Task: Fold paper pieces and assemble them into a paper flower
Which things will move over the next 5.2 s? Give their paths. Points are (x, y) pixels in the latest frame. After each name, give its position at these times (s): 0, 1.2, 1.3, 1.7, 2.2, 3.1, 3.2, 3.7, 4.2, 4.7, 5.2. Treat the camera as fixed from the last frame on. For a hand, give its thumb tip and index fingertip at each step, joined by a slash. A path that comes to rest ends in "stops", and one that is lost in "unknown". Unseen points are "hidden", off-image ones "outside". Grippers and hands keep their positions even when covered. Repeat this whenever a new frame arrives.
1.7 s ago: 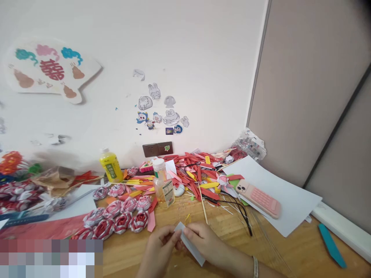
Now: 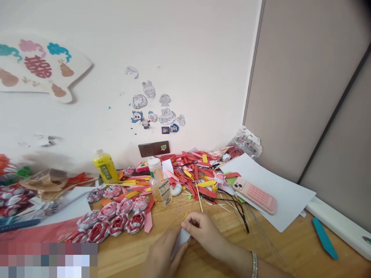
folded white paper piece: (181, 240) (177, 250) (178, 250) (179, 254) (178, 255) (182, 257) (182, 257) (183, 260) stops
left hand: (187, 244)/(186, 233) (180, 231)/(181, 240) (181, 231)/(182, 239) (183, 233)/(183, 239) (182, 230)/(186, 234) (184, 234)/(186, 236) (184, 234)/(186, 235) (185, 236)/(184, 243) (185, 236)/(184, 245) (183, 233)/(181, 240) (180, 230)/(179, 241)
right hand: (181, 222)/(186, 232) (185, 218)/(183, 233) (185, 219)/(183, 233) (181, 234)/(183, 232) (179, 240)/(181, 232) (184, 232)/(182, 233) (184, 231)/(182, 233) (184, 232)/(182, 234) (184, 232)/(182, 235) (183, 234)/(183, 236) (182, 235)/(183, 240)

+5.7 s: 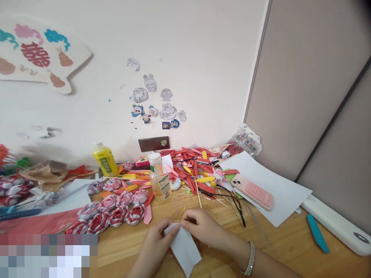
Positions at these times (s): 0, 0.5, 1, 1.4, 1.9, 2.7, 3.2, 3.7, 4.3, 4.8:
folded white paper piece: (184, 249) (189, 250) (181, 217) (175, 205) (178, 205) (176, 205) (177, 205) (177, 208) stops
left hand: (181, 225)/(178, 236) (179, 227)/(177, 241) (175, 219)/(174, 221) (175, 218)/(170, 219) (180, 222)/(178, 219) (183, 222)/(177, 227) (183, 222)/(178, 227) (183, 224)/(180, 229) (186, 226)/(180, 233) (183, 226)/(180, 232)
right hand: (183, 224)/(182, 229) (181, 228)/(182, 230) (183, 226)/(179, 226) (180, 228)/(177, 227) (181, 222)/(180, 217) (180, 224)/(178, 216) (179, 224)/(178, 216) (180, 227)/(179, 219) (182, 228)/(179, 222) (184, 220)/(179, 217)

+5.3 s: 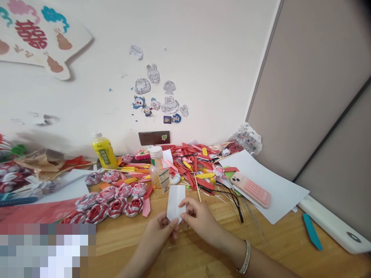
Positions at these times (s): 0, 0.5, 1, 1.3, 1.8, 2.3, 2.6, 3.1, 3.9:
folded white paper piece: (176, 203) (175, 224) (180, 233) (180, 236) (183, 242) (186, 237) (187, 237) stops
left hand: (182, 217)/(177, 224) (176, 211)/(174, 216) (181, 218)/(179, 226) (182, 218)/(179, 224) (182, 215)/(180, 227) (180, 214)/(178, 224) (181, 216)/(178, 224) (181, 218)/(178, 220) (179, 218)/(178, 223)
right hand: (183, 216)/(179, 208) (181, 215)/(178, 200) (182, 211)/(180, 216) (178, 219)/(179, 217) (178, 222)/(178, 221) (178, 222)/(181, 219) stops

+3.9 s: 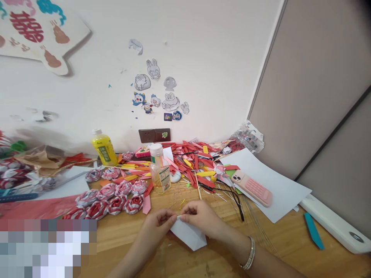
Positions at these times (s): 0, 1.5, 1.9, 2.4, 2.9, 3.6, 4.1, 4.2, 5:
folded white paper piece: (189, 233) (188, 230) (187, 231) (190, 235) (182, 224) (176, 199) (175, 201) stops
left hand: (179, 216)/(178, 221) (179, 216)/(176, 229) (179, 218)/(175, 232) (180, 218)/(176, 234) (179, 217)/(177, 226) (178, 210)/(174, 208) (181, 214)/(176, 211) (181, 214)/(176, 212) (183, 217)/(178, 217)
right hand: (180, 219)/(180, 219) (182, 215)/(179, 221) (182, 214)/(177, 221) (183, 217)/(177, 215) (184, 213)/(177, 212) (179, 216)/(178, 216) stops

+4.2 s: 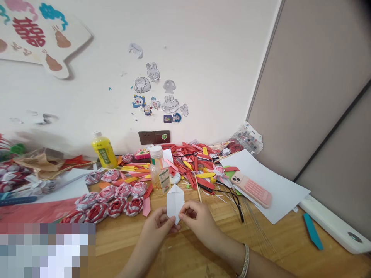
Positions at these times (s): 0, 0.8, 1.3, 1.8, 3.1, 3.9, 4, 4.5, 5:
folded white paper piece: (175, 203) (176, 205) (177, 204) (175, 204) (177, 215) (180, 220) stops
left hand: (181, 215)/(176, 214) (183, 219)/(178, 219) (185, 220)/(180, 220) (181, 219)/(175, 221) (170, 205)/(169, 214) (175, 211)/(172, 219) (176, 211)/(172, 219) (177, 213)/(174, 218) (174, 212)/(172, 220)
right hand: (181, 216)/(180, 217) (180, 219)/(179, 219) (183, 218)/(180, 214) (189, 200)/(187, 197) (190, 205)/(184, 207) (185, 213)/(184, 215) (185, 212)/(184, 214) (186, 209)/(185, 212) (187, 208)/(186, 211)

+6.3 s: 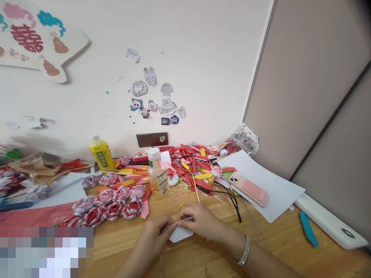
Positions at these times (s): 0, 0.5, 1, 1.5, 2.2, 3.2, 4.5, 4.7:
folded white paper piece: (180, 233) (179, 229) (179, 229) (180, 222) (173, 211) (173, 216) (175, 219) (175, 219)
left hand: (179, 222)/(175, 237) (177, 222)/(174, 233) (178, 223)/(174, 239) (177, 224)/(173, 237) (171, 208)/(167, 212) (171, 208)/(170, 218) (176, 217)/(173, 220) (176, 216)/(172, 222)
right hand: (178, 224)/(178, 224) (183, 220)/(182, 222) (184, 217)/(177, 220) (185, 206)/(181, 196) (181, 213)/(179, 213) (184, 209)/(177, 211) (180, 216)/(177, 217) (180, 216)/(177, 217)

